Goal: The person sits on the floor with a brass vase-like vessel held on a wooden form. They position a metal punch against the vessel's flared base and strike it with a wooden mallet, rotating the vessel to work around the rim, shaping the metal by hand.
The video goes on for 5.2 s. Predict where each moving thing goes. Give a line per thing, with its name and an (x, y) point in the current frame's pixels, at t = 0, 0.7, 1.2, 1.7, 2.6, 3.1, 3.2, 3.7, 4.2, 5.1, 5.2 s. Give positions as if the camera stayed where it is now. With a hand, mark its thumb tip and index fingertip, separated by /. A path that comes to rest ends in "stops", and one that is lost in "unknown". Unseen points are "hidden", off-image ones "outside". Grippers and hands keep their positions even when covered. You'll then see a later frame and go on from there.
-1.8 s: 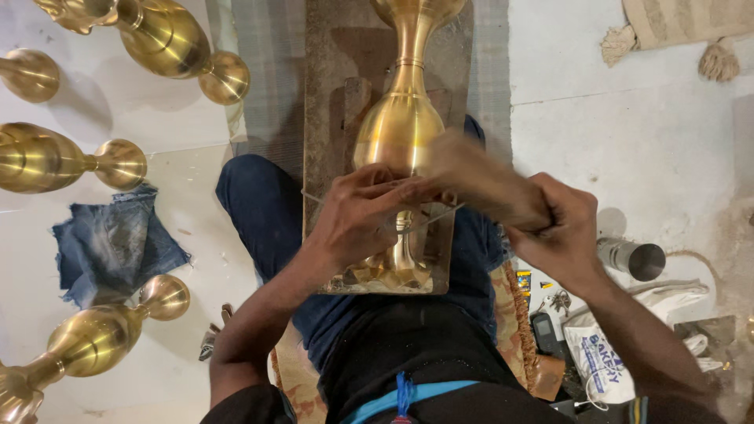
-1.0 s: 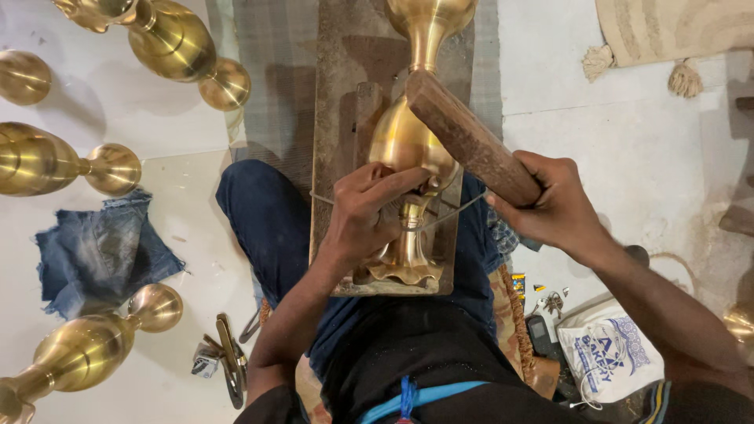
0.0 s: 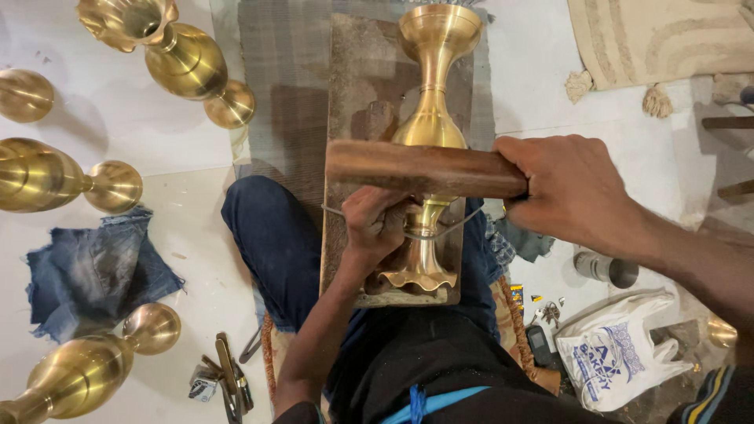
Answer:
wooden mallet stick: (429, 170) (429, 177) (408, 160) (380, 313) (481, 255) (471, 237) (475, 232) (460, 214) (455, 200) (494, 176) (444, 191)
small metal punch: hidden hidden hidden (365, 209) (440, 196) (464, 215) (465, 215) hidden hidden (443, 208) (442, 207)
brass vase with fluted rim: (429, 141) (429, 141) (429, 141) (422, 156) stops
left hand: (409, 195)/(415, 183) (405, 197)/(407, 185) (404, 195)/(402, 184) (377, 215)/(363, 196) (442, 213)/(449, 179) (427, 223)/(465, 203) (425, 224)/(465, 203) (417, 233)/(456, 201) (415, 234)/(448, 201) (414, 238)/(436, 205) (408, 242)/(432, 204)
right hand: (519, 205)/(515, 179) (516, 197)/(520, 166) (504, 185)/(498, 158) (440, 315)/(429, 276) (435, 304)/(441, 292) (461, 279)/(476, 270) (471, 273)/(486, 259) (499, 262)/(501, 240) (500, 254)/(497, 231) (512, 245)/(515, 222) (508, 234)/(510, 209)

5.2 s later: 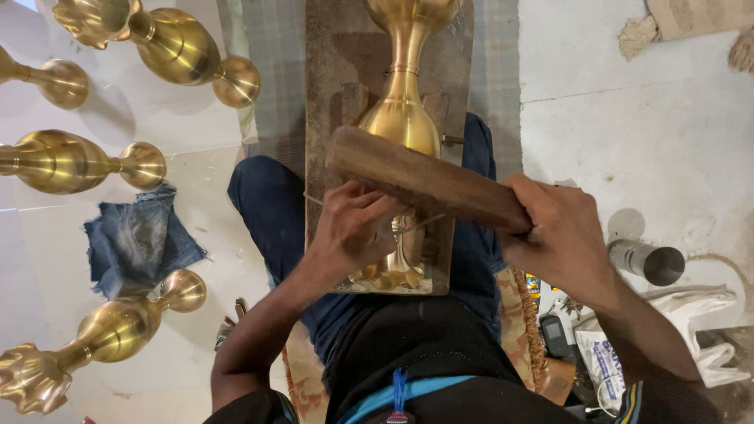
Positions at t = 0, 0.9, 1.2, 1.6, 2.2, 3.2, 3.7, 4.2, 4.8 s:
wooden mallet stick: (431, 179) (451, 141) (395, 161) (432, 116) (381, 163) (374, 310) (486, 193) (478, 215) (509, 208)
small metal punch: (427, 197) (414, 189) (405, 186) (390, 180) hidden (347, 185) (364, 207) (436, 204) (444, 208)
brass vase with fluted rim: (398, 137) (398, 137) (398, 137) (398, 137) (398, 137) (380, 152) (398, 138) stops
left hand: (393, 232)/(414, 195) (391, 217)/(401, 188) (396, 209)/(398, 177) (372, 187)/(386, 170) (389, 187)/(391, 174) (357, 197)/(339, 170) (381, 214)/(368, 178) (405, 210)/(442, 183) (401, 216)/(441, 197)
right hand: (500, 229)/(504, 201) (507, 216)/(506, 184) (496, 208)/(485, 168) (485, 190)/(492, 168) (485, 173)/(479, 142) (431, 318)/(424, 277) (434, 255)/(440, 250) (448, 269)/(456, 259) (481, 259)/(489, 251)

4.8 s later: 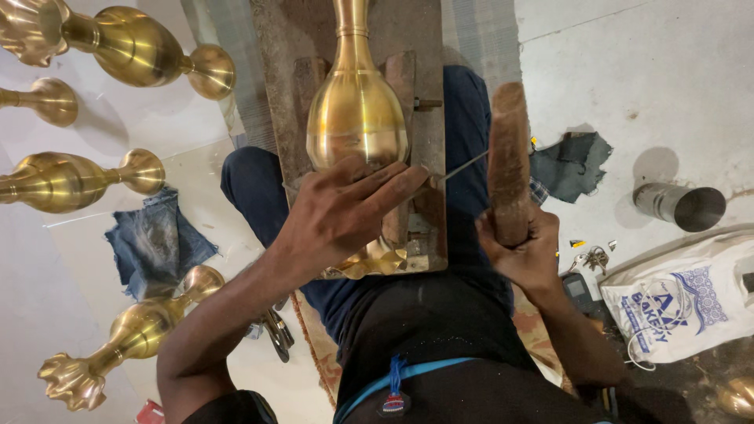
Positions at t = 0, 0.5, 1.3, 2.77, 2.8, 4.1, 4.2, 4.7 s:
wooden mallet stick: (509, 167) (435, 153) (504, 139) (428, 141) (430, 135) (382, 106) (399, 19) (371, 69)
small metal punch: (424, 181) (420, 182) (414, 184) hidden hidden (378, 152) (383, 146) (381, 140)
left hand: (381, 195)/(417, 170) (375, 206)/(405, 167) (372, 201)/(407, 170) (383, 195)/(383, 159) (383, 195)/(384, 159) (373, 172)/(374, 133) (365, 168)/(371, 132) (376, 166)/(368, 124)
right hand: (483, 227)/(490, 217) (492, 214)/(492, 191) (487, 210)/(492, 198) (509, 184)/(505, 154) (501, 182)/(500, 155) (482, 147)/(475, 111) (452, 139)/(461, 112) (465, 132)/(459, 105)

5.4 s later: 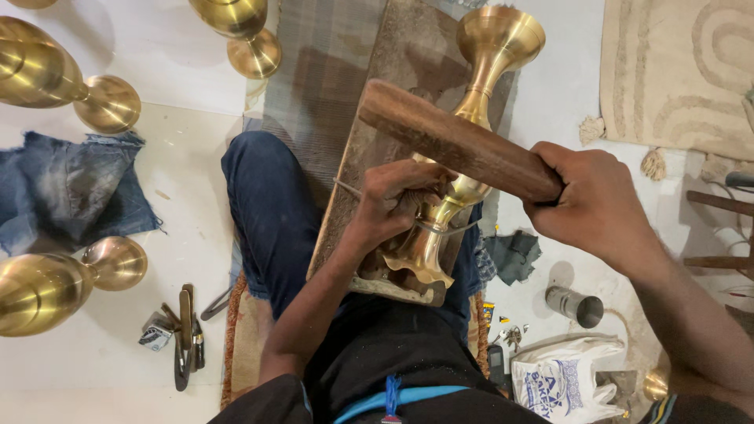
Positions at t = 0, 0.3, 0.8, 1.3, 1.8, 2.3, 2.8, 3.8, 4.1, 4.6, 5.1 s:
wooden mallet stick: (462, 141) (466, 141) (452, 149) (427, 153) (359, 301) (468, 215) (473, 240) (468, 230) (497, 204) (478, 220) (485, 212)
small metal punch: (441, 183) (443, 188) (420, 192) (398, 197) (376, 201) (412, 211) (470, 216) (456, 216) (452, 216) (459, 227) (453, 212)
left hand: (416, 199)/(442, 173) (421, 194)/(451, 174) (421, 198)/(442, 169) (421, 180)/(423, 160) (382, 209)/(374, 179) (423, 234)/(419, 193) (439, 227)/(483, 204) (420, 230)/(459, 215) (415, 228)/(457, 209) (416, 222)/(463, 215) (421, 234)/(449, 204)
right hand: (532, 208)/(533, 183) (538, 205)/(531, 174) (544, 191)/(549, 167) (516, 196)/(515, 171) (435, 319)/(435, 280) (417, 266)/(428, 261) (438, 280)/(448, 277) (490, 278)/(498, 258) (497, 253)/(506, 247) (486, 275)/(489, 255) (508, 257)/(517, 243)

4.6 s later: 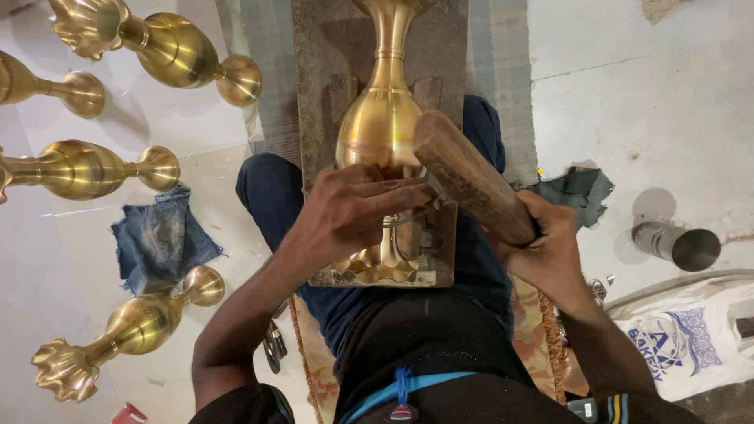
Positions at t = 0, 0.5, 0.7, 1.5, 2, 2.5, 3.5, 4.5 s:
wooden mallet stick: (476, 179) (472, 172) (476, 142) (446, 168) (434, 115) (443, 97) (417, 132) (572, 189)
small metal punch: (429, 203) (423, 186) (420, 180) (413, 172) (408, 167) (407, 167) hidden (289, 191)
brass vase with fluted rim: (382, 134) (382, 134) (382, 134) (382, 134) (382, 134) (382, 134) (382, 134) (412, 124)
left hand: (386, 207)/(423, 190) (400, 216)/(411, 180) (391, 217)/(406, 175) (406, 199)/(411, 170) (402, 190)/(397, 158) (394, 184)/(397, 152) (407, 169)/(407, 148) (296, 193)/(279, 174)
right hand: (499, 240)/(496, 217) (511, 217)/(518, 198) (506, 205)/(510, 182) (517, 199)/(518, 175) (513, 183)/(517, 155) (502, 165)/(499, 142) (507, 156)/(505, 121) (464, 224)/(479, 213)

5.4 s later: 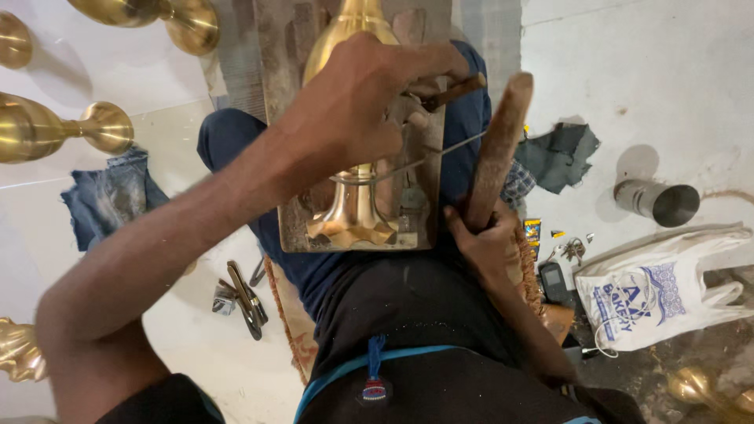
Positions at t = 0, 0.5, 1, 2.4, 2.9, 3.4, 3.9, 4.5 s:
wooden mallet stick: (498, 153) (529, 141) (495, 129) (504, 136) (487, 145) (487, 167) (494, 155) (506, 157)
small metal punch: (452, 93) (452, 110) (442, 105) (430, 117) (436, 114) (431, 129) (430, 116) (437, 121)
left hand: (398, 112)/(463, 64) (405, 111)/(462, 95) (388, 113)/(440, 86) (371, 119)/(445, 94) (383, 133)/(431, 101) (387, 145)/(429, 115) (364, 116)/(434, 96) (395, 130)/(436, 104)
right hand: (444, 200)/(460, 194) (468, 204)/(483, 200) (485, 202)/(492, 187) (472, 213)/(482, 204) (488, 212)/(494, 200) (497, 222)/(508, 218) (472, 222)/(483, 213) (508, 213)/(515, 208)

